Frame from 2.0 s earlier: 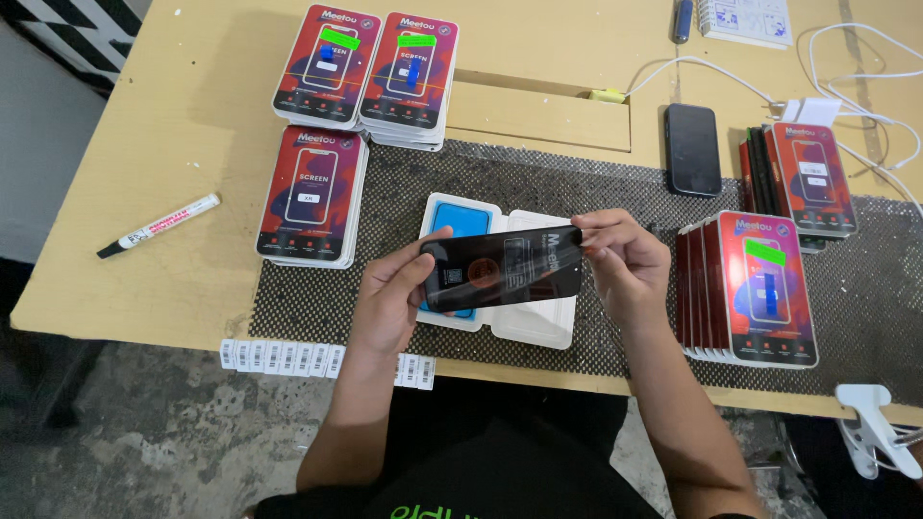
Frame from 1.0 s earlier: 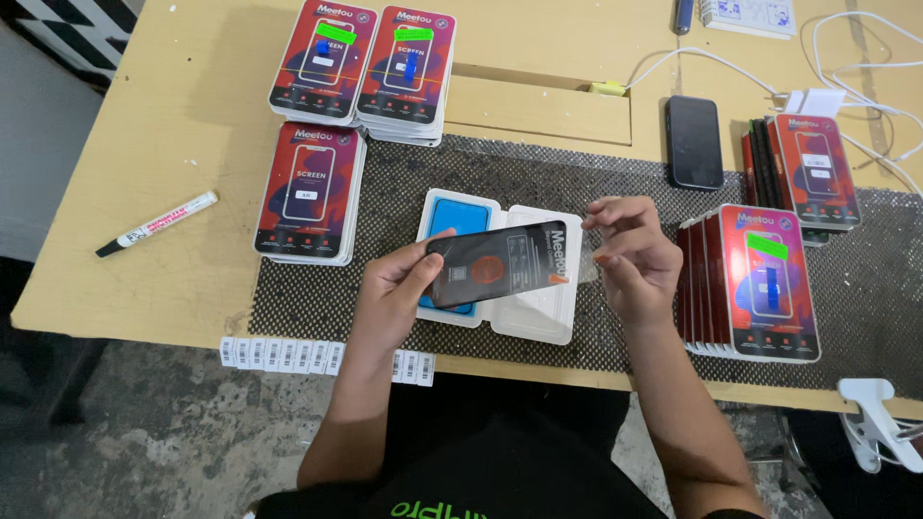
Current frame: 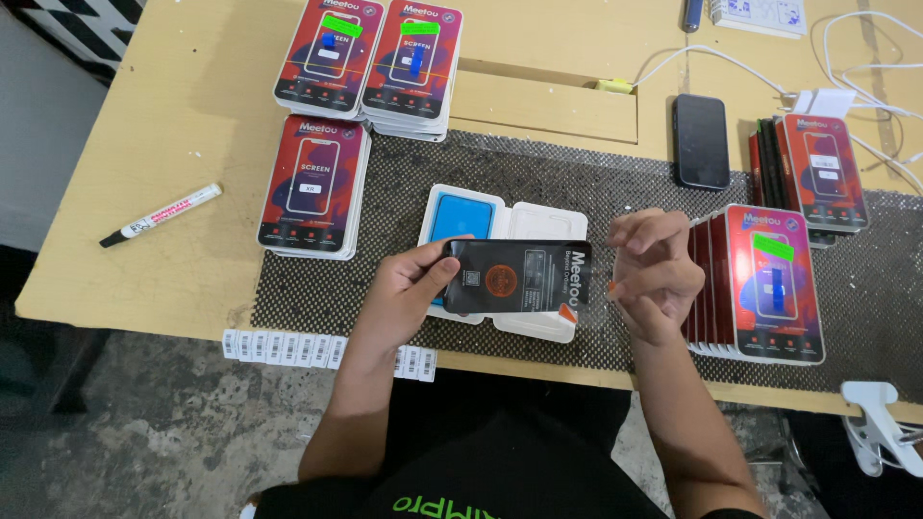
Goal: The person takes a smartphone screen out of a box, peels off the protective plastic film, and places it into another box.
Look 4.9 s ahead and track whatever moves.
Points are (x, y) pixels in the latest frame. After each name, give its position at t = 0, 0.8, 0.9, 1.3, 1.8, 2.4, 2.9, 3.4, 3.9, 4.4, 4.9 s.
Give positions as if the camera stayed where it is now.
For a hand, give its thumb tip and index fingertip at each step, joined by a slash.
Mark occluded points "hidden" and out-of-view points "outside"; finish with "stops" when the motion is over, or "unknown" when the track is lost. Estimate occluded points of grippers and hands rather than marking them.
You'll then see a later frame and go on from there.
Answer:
black smartphone screen with protective film and orange tab: (516, 277) (531, 299) (531, 306) (511, 276) (506, 212) (536, 236) (550, 249) (515, 225) (567, 253) (566, 252) (569, 259)
left hand: (457, 259)/(473, 236) (471, 268)/(488, 247) (469, 270)/(485, 248) (443, 265)/(462, 243) (481, 281)/(456, 246) (508, 305)/(482, 269) (518, 314)/(496, 279) (502, 291)/(473, 264) (541, 315)/(513, 289) (541, 313)/(514, 290) (543, 317)/(519, 295)
right hand: (616, 296)/(617, 300) (626, 329)/(624, 349) (616, 340)/(620, 363) (678, 299)/(677, 309) (524, 361)/(515, 293) (552, 316)/(531, 272) (594, 273)/(577, 218) (540, 267)/(540, 239) (571, 270)/(560, 259) (568, 265)/(564, 255) (607, 246)/(571, 237)

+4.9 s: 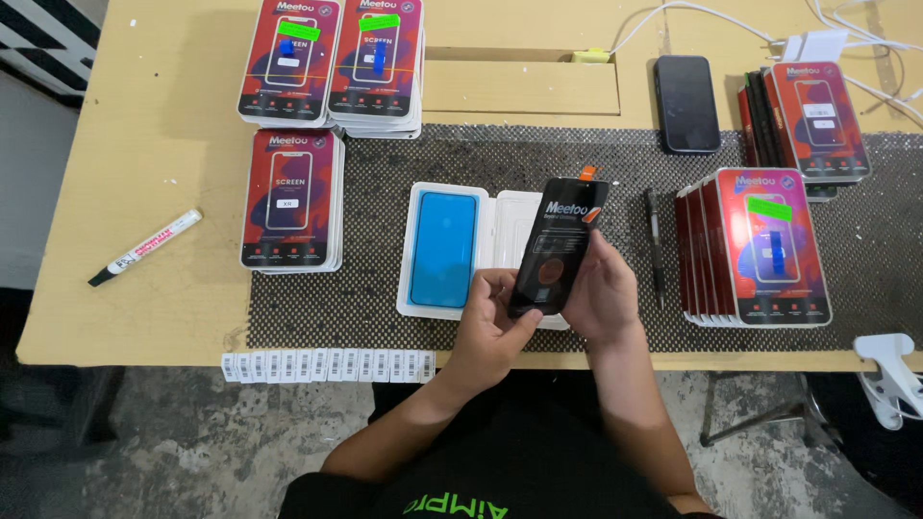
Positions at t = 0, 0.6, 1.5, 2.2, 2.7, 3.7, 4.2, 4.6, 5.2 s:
black smartphone screen with protective film and orange tab: (560, 248) (561, 250) (522, 285) (519, 284) (519, 288) (514, 291) (516, 290) (528, 292) (530, 300)
left hand: (539, 311)/(512, 290) (538, 313)/(511, 292) (519, 297)/(511, 285) (477, 277)/(507, 267) (503, 285)/(513, 268) (490, 283)/(508, 260) (492, 288)/(513, 264) (501, 287)/(523, 278) (510, 292)/(527, 290)
right hand: (597, 230)/(559, 225) (596, 234)/(560, 226) (534, 299)/(524, 285) (532, 295)/(517, 275) (530, 306)/(520, 290) (525, 303)/(512, 286) (528, 299)/(519, 279) (552, 265)/(533, 269) (548, 270)/(536, 259)

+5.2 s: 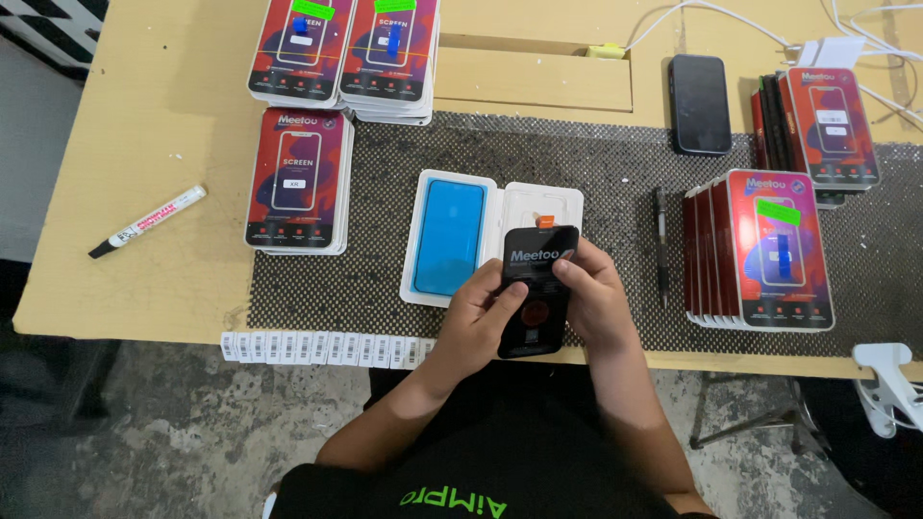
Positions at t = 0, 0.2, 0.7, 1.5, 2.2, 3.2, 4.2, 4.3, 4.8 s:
black smartphone screen with protective film and orange tab: (537, 291) (535, 284) (535, 291) (510, 268) (485, 262) (492, 267) (492, 269) (496, 271) (488, 270)
left hand: (517, 283)/(535, 281) (518, 279)/(536, 273) (521, 283)/(533, 280) (496, 282)/(473, 223) (468, 276)/(495, 232) (492, 300)/(507, 240) (489, 321)/(495, 259) (486, 314)/(494, 255) (481, 304)/(481, 244)
right hand: (555, 262)/(544, 251) (556, 259)/(544, 262) (578, 248)/(549, 247) (537, 292)/(523, 263) (529, 284)/(514, 266) (526, 298)/(506, 294) (520, 310)/(503, 291) stops

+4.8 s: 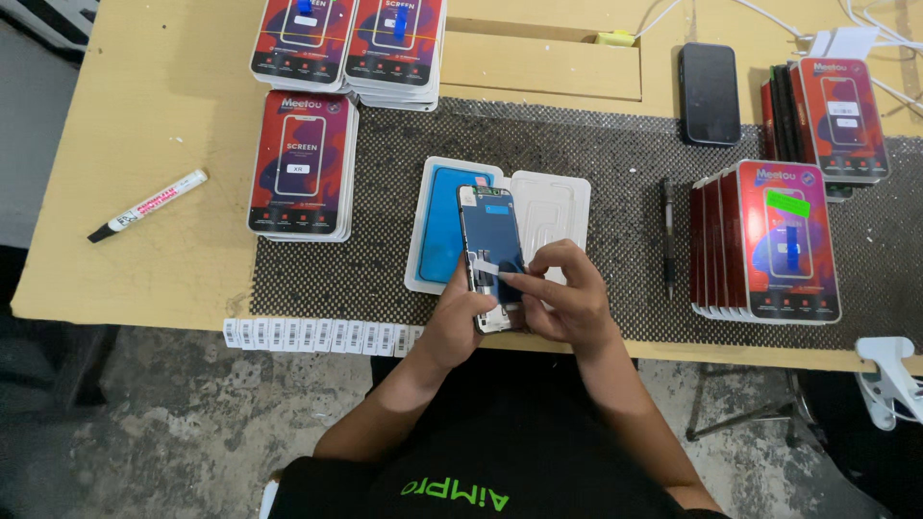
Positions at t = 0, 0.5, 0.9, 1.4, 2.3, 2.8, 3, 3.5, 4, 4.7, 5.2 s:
black smartphone screen with protective film and orange tab: (492, 259) (479, 249) (498, 256) (510, 259) (518, 265) (506, 247) (519, 250) (518, 251) (517, 253) (529, 249) (546, 248)
left hand: (484, 294)/(485, 234) (495, 292)/(495, 225) (500, 301)/(493, 223) (502, 302)/(503, 217) (510, 305)/(512, 217) (508, 297)/(497, 197) (513, 312)/(510, 214) (513, 315)/(506, 214) (510, 305)/(507, 207) (516, 290)/(470, 209) (499, 289)/(468, 212)
right hand: (523, 298)/(508, 280) (515, 291)/(500, 273) (521, 291)/(506, 266) (511, 280)/(515, 271) (530, 274)/(528, 287) (521, 296)/(535, 250) (527, 283)/(547, 247) (525, 294)/(549, 259) (531, 297)/(545, 251) (546, 261)/(544, 243) (569, 257)/(567, 240)

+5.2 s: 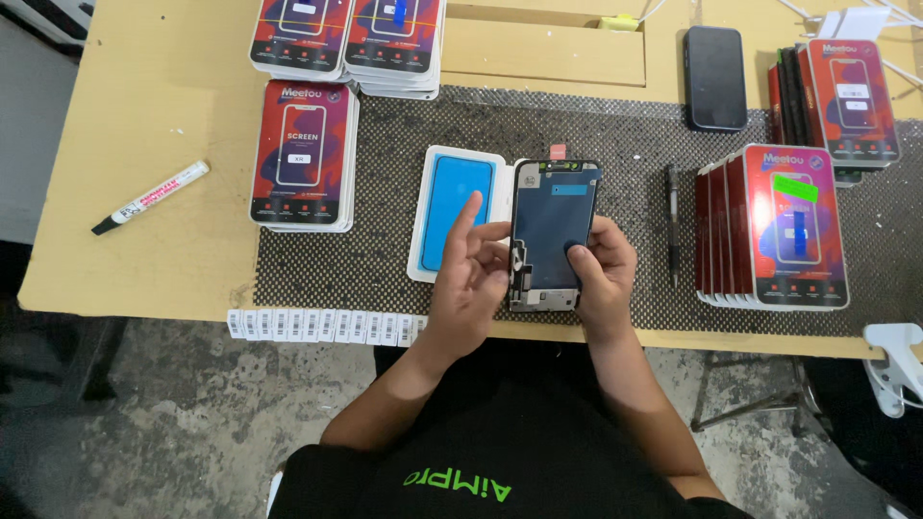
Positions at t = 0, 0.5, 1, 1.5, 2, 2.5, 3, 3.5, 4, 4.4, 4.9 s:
black smartphone screen with protective film and orange tab: (551, 235) (546, 239) (548, 235) (538, 243) (511, 205) (515, 198) (531, 226) (548, 240) (560, 250) (552, 253) (541, 249)
left hand: (504, 276)/(471, 198) (521, 270)/(500, 212) (519, 267)/(503, 210) (508, 259)/(488, 202) (502, 257)/(482, 196) (509, 272)/(473, 191) (515, 288)/(500, 220) (523, 294)/(517, 237) (528, 297)/(531, 248) (530, 302)/(526, 236) (515, 298)/(505, 208)
right hand: (574, 243)/(572, 227) (565, 249)/(565, 229) (536, 246)/(554, 222) (540, 253)/(546, 224) (513, 278)/(536, 194) (527, 273)/(527, 215) (559, 245)/(556, 199) (602, 224)/(610, 197) (616, 219)/(625, 221) (596, 226)/(608, 233) (592, 225)/(608, 215)

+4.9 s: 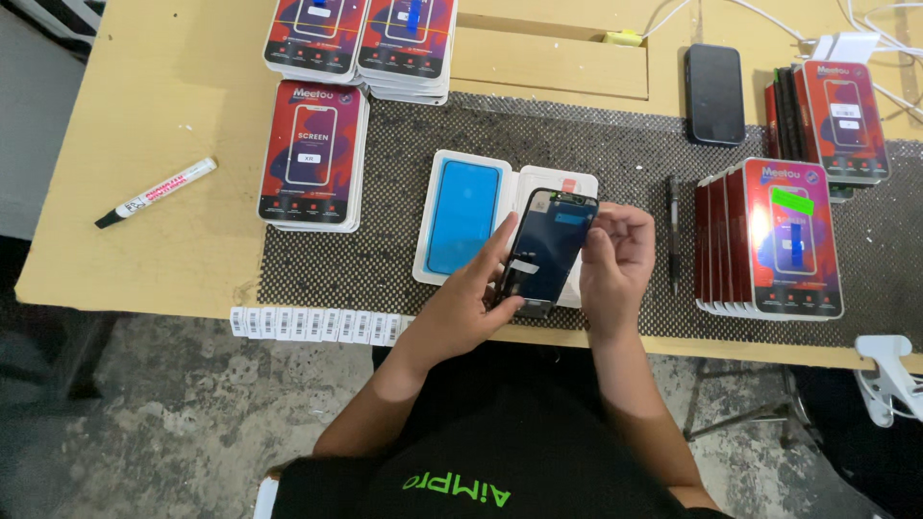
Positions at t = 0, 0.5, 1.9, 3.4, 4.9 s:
black smartphone screen with protective film and orange tab: (547, 252) (550, 253) (370, 219) (467, 285) (522, 301)
left hand: (521, 299)/(514, 210) (527, 304)/(525, 215) (384, 290)/(372, 233) (448, 351)/(452, 301) (503, 362)/(508, 312)
right hand: (597, 230)/(612, 221) (601, 224)/(611, 217) (458, 319)/(447, 307) (237, 257)/(210, 252) (311, 251)/(329, 249)

